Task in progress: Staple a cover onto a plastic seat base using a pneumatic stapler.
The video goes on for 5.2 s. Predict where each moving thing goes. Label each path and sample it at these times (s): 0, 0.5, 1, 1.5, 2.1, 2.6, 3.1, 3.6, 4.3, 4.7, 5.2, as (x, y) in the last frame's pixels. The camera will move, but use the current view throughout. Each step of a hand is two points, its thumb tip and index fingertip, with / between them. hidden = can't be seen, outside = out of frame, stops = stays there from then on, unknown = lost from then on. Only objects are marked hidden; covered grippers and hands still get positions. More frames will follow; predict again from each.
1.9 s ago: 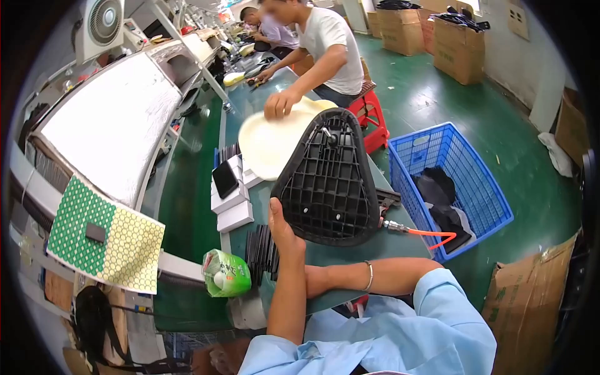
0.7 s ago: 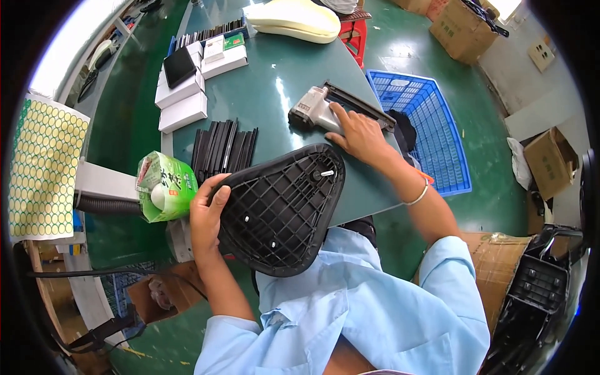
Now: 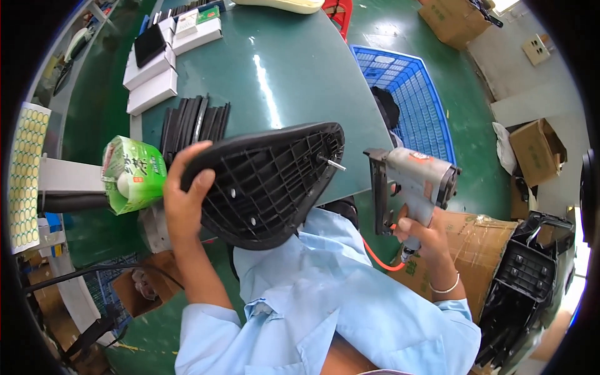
black plastic bicycle seat with cover: (261, 185) (263, 182) (265, 179) (267, 176) (265, 177) (264, 180) (265, 187) (261, 189) (280, 152) stops
gray pneumatic stapler with orange hose: (415, 185) (400, 200) (397, 197) (394, 196) (388, 203) (385, 212) (384, 224) (376, 233) (389, 218) (378, 209) (376, 215)
right hand: (401, 225)/(400, 213) (391, 235)/(388, 213) (391, 232)/(392, 222) (389, 231)/(386, 209) (381, 241)/(379, 223) (376, 252)/(376, 234) (372, 262)/(372, 244) (366, 273)/(366, 243) (379, 256)/(380, 225) (369, 246)/(369, 213) (367, 253)/(366, 221)

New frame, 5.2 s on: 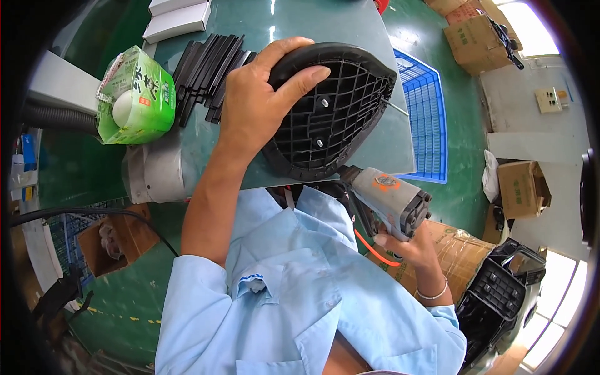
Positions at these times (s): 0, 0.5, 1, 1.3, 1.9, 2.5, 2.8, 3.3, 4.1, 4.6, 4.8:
black plastic bicycle seat with cover: (330, 108) (319, 109) (306, 111) (295, 118) (273, 131) (256, 141) (254, 144) (243, 148) (316, 108) (307, 114) (300, 117)
gray pneumatic stapler with orange hose: (387, 203) (381, 211) (376, 211) (370, 213) (365, 217) (357, 229) (348, 230) (337, 232) (382, 214) (378, 216) (368, 216)
left hand: (328, 74)/(309, 50) (315, 77)/(293, 54) (291, 87)/(266, 65) (263, 101)/(240, 85) (235, 151)/(212, 127) (222, 212)/(190, 186) (220, 220)/(189, 193) (210, 241)/(173, 203) (278, 157)/(244, 122) (276, 173)/(234, 139) (275, 179)/(231, 147)
right hand: (378, 239)/(380, 207) (370, 246)/(375, 230) (364, 247)/(371, 235) (356, 250)/(363, 240) (352, 257)/(359, 245) (345, 269)/(350, 258) (336, 274)/(342, 264) (330, 274)/(337, 269) (368, 248)/(368, 227) (362, 254)/(362, 240) (356, 255)/(355, 243)

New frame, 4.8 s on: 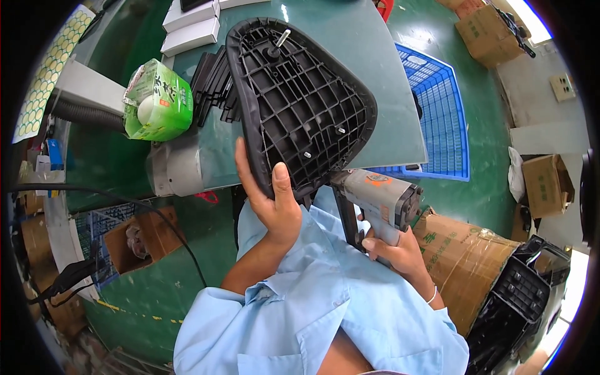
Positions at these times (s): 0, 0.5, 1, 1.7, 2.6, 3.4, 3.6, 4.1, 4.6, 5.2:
black plastic bicycle seat with cover: (300, 109) (294, 110) (294, 113) (316, 111) (314, 98) (302, 105) (293, 111) (298, 123) (334, 105) (344, 107)
gray pneumatic stapler with orange hose: (378, 204) (375, 208) (372, 218) (371, 213) (394, 204) (387, 205) (391, 199) (392, 200) (420, 194) (419, 193)
left hand: (279, 164)/(241, 140) (280, 170)/(240, 146) (279, 175)/(243, 151) (267, 123)/(268, 98) (284, 118)/(292, 112) (279, 135)/(284, 122) (266, 150)/(277, 140) (232, 119)/(220, 98) (303, 90)/(292, 80) (326, 111)/(307, 78)
right hand: (366, 244)/(366, 233) (361, 250)/(368, 247) (361, 261)/(362, 250) (364, 255)/(367, 243) (381, 238)/(383, 218) (373, 245)/(365, 221) (383, 241)/(377, 225) (385, 237)/(388, 230) (404, 227)/(404, 211) (405, 223)/(408, 217)

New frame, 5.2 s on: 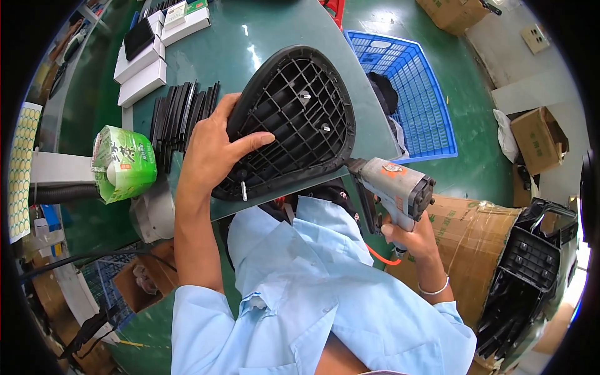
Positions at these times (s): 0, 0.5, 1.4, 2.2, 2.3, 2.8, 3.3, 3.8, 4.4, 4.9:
black plastic bicycle seat with cover: (291, 127) (293, 126) (296, 136) (293, 139) (292, 138) (310, 118) (314, 117) (310, 117) stops
gray pneumatic stapler with orange hose: (394, 193) (386, 192) (381, 209) (359, 217) (350, 218) (379, 205) (371, 204) (360, 213) (373, 208) (368, 204)
left hand: (271, 137)/(249, 105) (274, 139)/(246, 111) (280, 155)/(248, 123) (283, 152)/(248, 123) (283, 152)/(247, 122) (295, 129)/(277, 110) (303, 129)/(281, 106) (300, 128)/(280, 108) stops
right hand: (383, 228)/(387, 219) (381, 231)/(383, 198) (367, 246)/(368, 215) (347, 257)/(356, 250) (344, 260)/(347, 240) (365, 245)/(370, 226) (359, 242)/(362, 206) (348, 248)/(357, 236) (360, 247)/(365, 217) (355, 240)/(361, 217)

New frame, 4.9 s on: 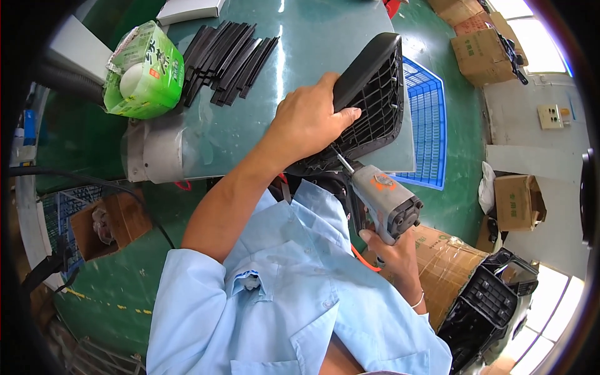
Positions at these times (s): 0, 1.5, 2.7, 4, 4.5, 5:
black plastic bicycle seat with cover: (366, 105) (350, 91) (304, 72) (279, 74) (260, 81) (260, 87)
gray pneumatic stapler with orange hose: (383, 203) (373, 208) (378, 207) (360, 195) (369, 198) (365, 193)
left hand: (354, 110)/(336, 86) (343, 95)/(322, 81) (295, 97)/(283, 88) (260, 129)/(251, 102) (238, 118)/(248, 99) (242, 133)/(250, 115)
right hand: (364, 234)/(373, 215) (357, 239)/(363, 227) (359, 243)/(363, 225) (346, 235)/(348, 218) (355, 236)/(353, 217) (350, 230)/(349, 217)

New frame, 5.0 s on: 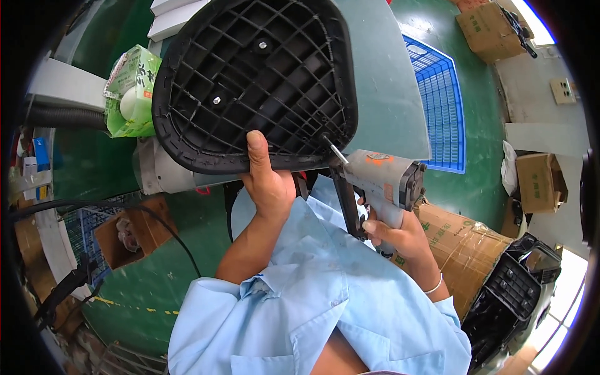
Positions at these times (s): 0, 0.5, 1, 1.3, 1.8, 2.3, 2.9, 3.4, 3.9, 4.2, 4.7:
black plastic bicycle seat with cover: (260, 89) (253, 91) (252, 92) (275, 74) (329, 59) (322, 58) (283, 119) (279, 97) stops
gray pneumatic stapler with orange hose: (380, 186) (380, 187) (377, 185) (382, 186) (394, 182) (396, 174) (393, 70) (342, 36) (350, 37) stops
left hand: (243, 139)/(251, 119) (235, 139)/(247, 118) (236, 148)/(250, 129) (263, 104)/(255, 90) (324, 62)/(307, 66) (311, 63)/(292, 52) (266, 76)/(274, 77) (205, 48)/(202, 45) (33, 197)/(25, 204) unknown
right hand: (364, 226)/(364, 212) (369, 230)/(367, 225) (366, 228)/(362, 212) (373, 225)/(377, 215) (384, 219)/(386, 188) (392, 215)/(393, 194) (400, 93)/(410, 67) (325, 29)/(331, 13) (313, 27)/(312, 19) stops

